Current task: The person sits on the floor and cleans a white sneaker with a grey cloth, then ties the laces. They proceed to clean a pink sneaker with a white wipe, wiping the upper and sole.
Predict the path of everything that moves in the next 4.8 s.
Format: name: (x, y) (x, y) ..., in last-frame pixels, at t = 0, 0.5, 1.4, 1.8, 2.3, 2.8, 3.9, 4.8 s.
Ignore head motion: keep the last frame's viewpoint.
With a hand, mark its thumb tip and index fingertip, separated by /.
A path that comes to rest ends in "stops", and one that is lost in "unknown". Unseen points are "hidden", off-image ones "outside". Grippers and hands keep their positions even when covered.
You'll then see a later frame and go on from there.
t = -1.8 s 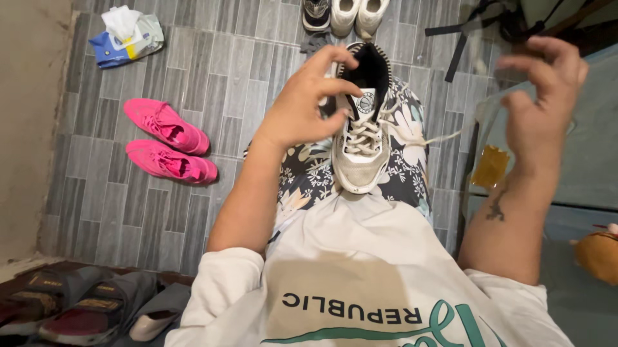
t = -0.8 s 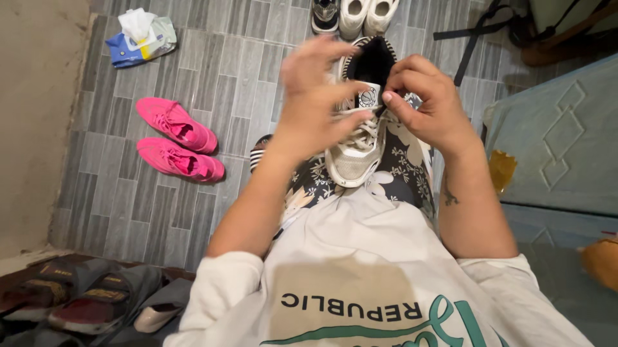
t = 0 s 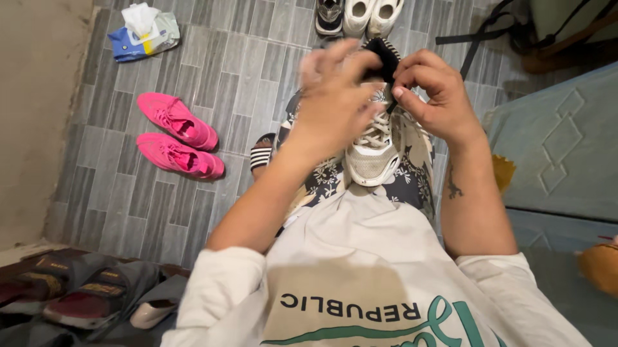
white sneaker with black lining: (375, 120) (371, 118) (380, 116) (376, 120) (370, 115) (368, 114) (355, 93) (370, 115)
white shoelace: (373, 130) (320, 123) (392, 119) (377, 131) (386, 117) (423, 114) (335, 116) (353, 123)
left hand: (374, 107)/(372, 89) (225, 85)/(213, 78) (348, 103)/(358, 91) (354, 108)/(371, 98) (344, 109)/(360, 97) (339, 110)/(353, 101) (308, 118)/(304, 111) (307, 101)/(298, 85)
right hand: (398, 92)/(400, 88) (405, 94)/(404, 93) (438, 114)/(431, 117) (385, 115)/(389, 110) (422, 101)/(427, 89) (575, 70)/(571, 68) (393, 87)/(393, 85) (396, 86)/(397, 86)

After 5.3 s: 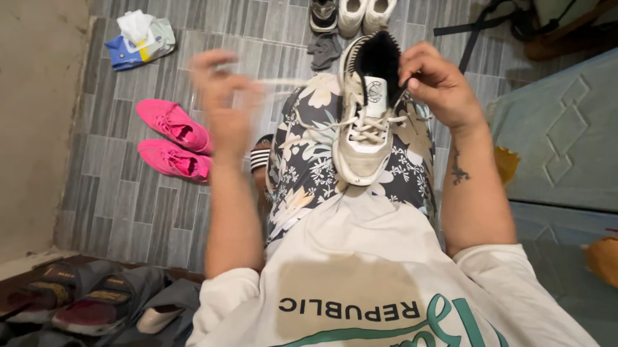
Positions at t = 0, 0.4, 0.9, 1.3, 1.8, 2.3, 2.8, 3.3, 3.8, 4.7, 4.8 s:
white sneaker with black lining: (368, 114) (363, 113) (380, 104) (371, 106) (377, 96) (359, 93) (355, 107) (348, 112) (348, 109) (356, 100) (354, 100)
white shoelace: (348, 122) (359, 129) (393, 118) (367, 125) (394, 101) (364, 105) (396, 104) (347, 126) (379, 119) (340, 116) (352, 116)
left hand: (262, 89)/(250, 89) (328, 100)/(324, 75) (360, 93)/(354, 77) (364, 84)/(363, 73) (353, 88)/(360, 76) (346, 92)/(354, 79) (354, 105)/(348, 98) (344, 107)/(346, 95) (350, 121)/(350, 108) (310, 120)/(313, 116) (314, 114)/(314, 106)
right hand: (405, 86)/(404, 85) (374, 115)/(380, 95) (426, 128)/(427, 123) (378, 125)/(375, 109) (450, 82)/(445, 84) (380, 101)/(387, 90) (488, 82)/(486, 82) (358, 119)/(357, 109) (414, 90)/(411, 64) (383, 87)/(389, 83) (379, 87)/(385, 83)

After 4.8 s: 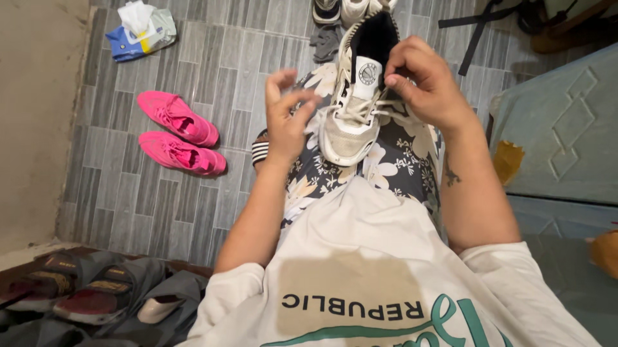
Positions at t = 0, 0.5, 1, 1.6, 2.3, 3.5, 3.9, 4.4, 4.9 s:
white sneaker with black lining: (359, 94) (369, 108) (371, 111) (377, 111) (369, 110) (366, 84) (368, 81) (364, 94) (362, 96)
white shoelace: (357, 111) (378, 123) (351, 141) (330, 98) (363, 137) (371, 109) (403, 89) (395, 93) (358, 117)
left hand: (318, 109)/(319, 100) (370, 124)/(363, 120) (279, 100)/(272, 88) (250, 71)/(235, 62) (372, 106)/(358, 68) (361, 85)/(349, 42) (352, 89)/(347, 46) (338, 86)/(342, 46) (353, 90)/(355, 47)
right hand: (385, 82)/(391, 77) (390, 89)/(392, 86) (399, 97)/(405, 78) (405, 95)/(413, 79) (371, 142)/(374, 127) (377, 109)/(383, 103) (453, 72)/(467, 59) (454, 68)/(468, 65) (374, 107)/(371, 102)

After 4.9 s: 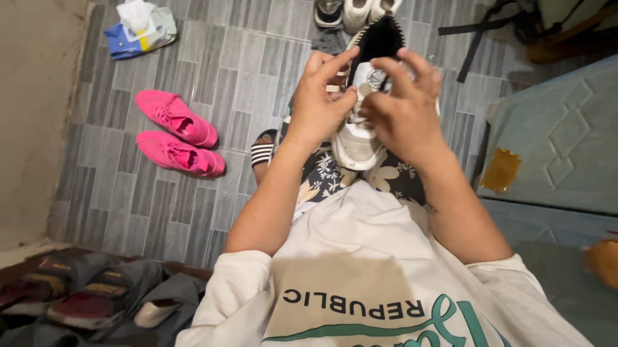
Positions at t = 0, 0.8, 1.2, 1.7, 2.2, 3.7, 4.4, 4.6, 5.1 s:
white sneaker with black lining: (364, 96) (377, 90) (367, 88) (367, 87) (373, 88) (371, 96) (374, 84) (373, 86) (360, 101)
white shoelace: (359, 118) (381, 120) (346, 118) (378, 119) (374, 116) (381, 122) (298, 121) (298, 121) (368, 121)
left hand: (355, 90)/(358, 47) (375, 123)/(371, 119) (322, 117)/(325, 116) (363, 128)/(353, 121) (346, 108)/(341, 86) (373, 120)/(368, 115) (382, 87)/(355, 44) (384, 126)/(354, 51) (389, 159)/(337, 56)
right hand: (376, 108)/(373, 102) (382, 81)/(390, 72) (390, 82)/(402, 79) (392, 85)/(400, 83) (402, 81)/(412, 79) (402, 88)/(412, 86) (383, 125)/(380, 111) (375, 125)/(375, 99) (368, 101)/(373, 98)

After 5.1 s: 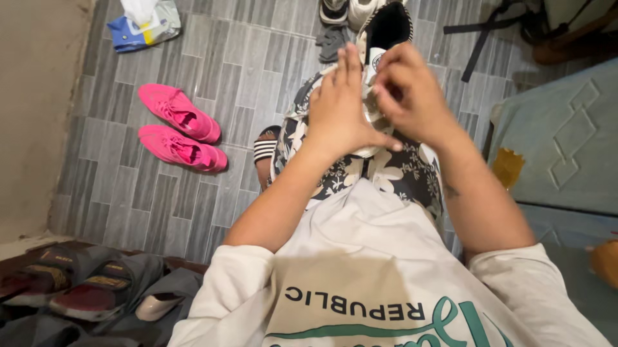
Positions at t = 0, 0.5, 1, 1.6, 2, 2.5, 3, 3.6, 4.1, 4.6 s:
white sneaker with black lining: (377, 77) outside (313, 1) (303, 34) (298, 35) (292, 50) stops
white shoelace: (375, 111) (374, 9) outside outside outside outside outside outside hidden hidden
left hand: (395, 149)/(345, 44) outside (299, 45)/outside (288, 63)/(286, 23) (289, 69)/(280, 23) (280, 7)/outside outside outside unknown
right hand: (375, 90)/(381, 87) outside (310, 17)/(312, 20) outside outside outside outside (355, 18)/(335, 27) outside outside

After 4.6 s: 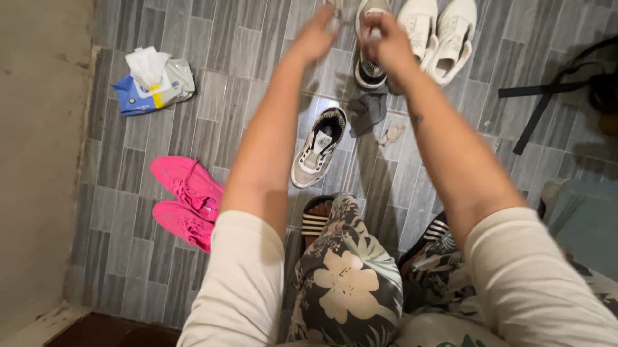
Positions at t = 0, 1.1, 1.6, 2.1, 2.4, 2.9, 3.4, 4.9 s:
white sneaker with black lining: (319, 147) (351, 149) (385, 229) outside outside outside outside outside
crumpled used white wipe: (392, 134) (372, 125) (433, 149) outside outside outside outside (415, 294)
left hand: (342, 15)/outside (339, 135)/(339, 126) (388, 186)/(396, 174) (432, 322)/(436, 302) (409, 332)/(417, 313) outside outside outside
right hand: (366, 40)/(363, 23) (374, 137)/(377, 132) (432, 179)/(439, 168) outside outside outside outside (438, 324)/(439, 322)

